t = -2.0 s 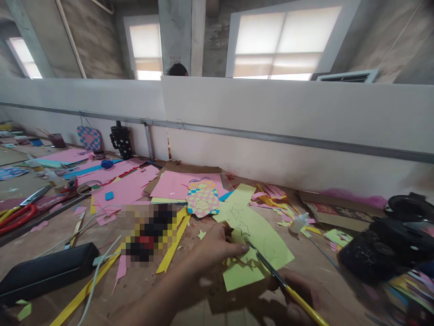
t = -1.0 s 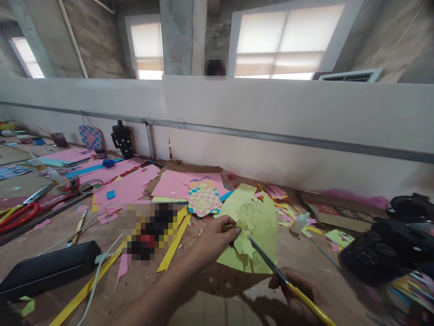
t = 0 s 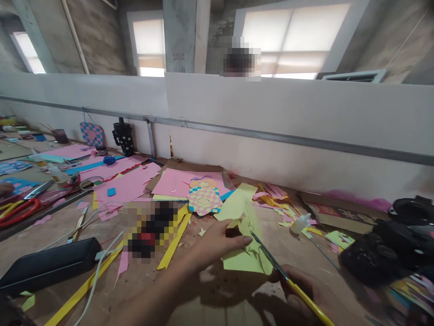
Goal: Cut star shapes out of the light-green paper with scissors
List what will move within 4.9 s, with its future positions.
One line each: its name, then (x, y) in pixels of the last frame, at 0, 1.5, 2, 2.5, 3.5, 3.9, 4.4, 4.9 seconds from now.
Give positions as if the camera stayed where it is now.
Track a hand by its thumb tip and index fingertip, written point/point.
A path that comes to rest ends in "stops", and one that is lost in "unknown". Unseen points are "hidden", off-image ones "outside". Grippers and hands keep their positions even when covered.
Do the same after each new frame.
light-green paper sheet with star outlines: (248, 244) (253, 253) (260, 251) (256, 253) (250, 264) (247, 263) stops
left hand: (252, 240)/(249, 239) (239, 242)/(238, 236) (238, 249)/(246, 244) (239, 245)/(240, 237) (244, 232)/(238, 229) (243, 228)/(235, 228) (243, 229)/(235, 228) (245, 232)/(237, 232)

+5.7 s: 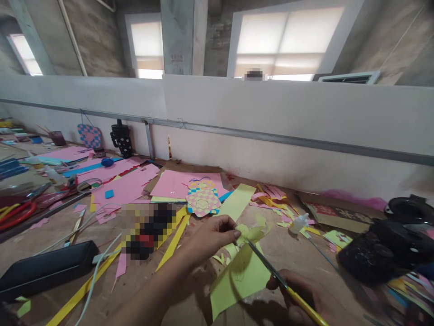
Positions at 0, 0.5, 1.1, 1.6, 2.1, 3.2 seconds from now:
left hand: (244, 235)/(237, 235) (245, 235)/(237, 235) (245, 235)/(237, 234) (244, 235)/(237, 234) (244, 237)/(237, 236) (249, 243)/(242, 242)

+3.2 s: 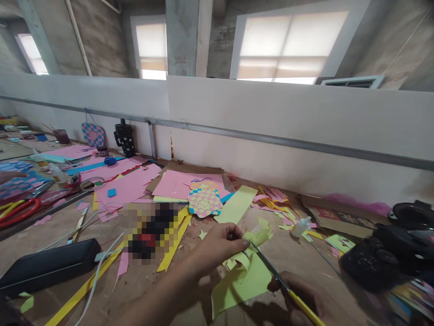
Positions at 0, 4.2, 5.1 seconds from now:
left hand: (251, 245)/(244, 244) (261, 258)/(260, 258) (263, 257)/(261, 258)

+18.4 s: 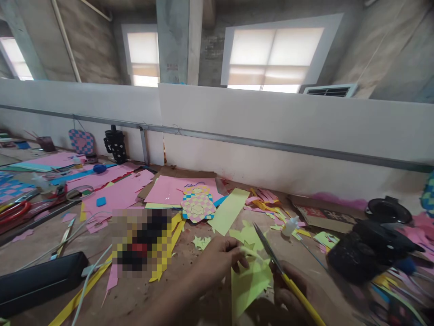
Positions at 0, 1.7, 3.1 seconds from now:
yellow-handled scissors: (281, 273) (290, 263) outside
light-green paper sheet with star outlines: (250, 274) (260, 283) outside
left hand: (247, 253)/(248, 264) (205, 259)/(208, 258) outside
right hand: (271, 273)/(268, 274) (277, 275)/(273, 254) outside

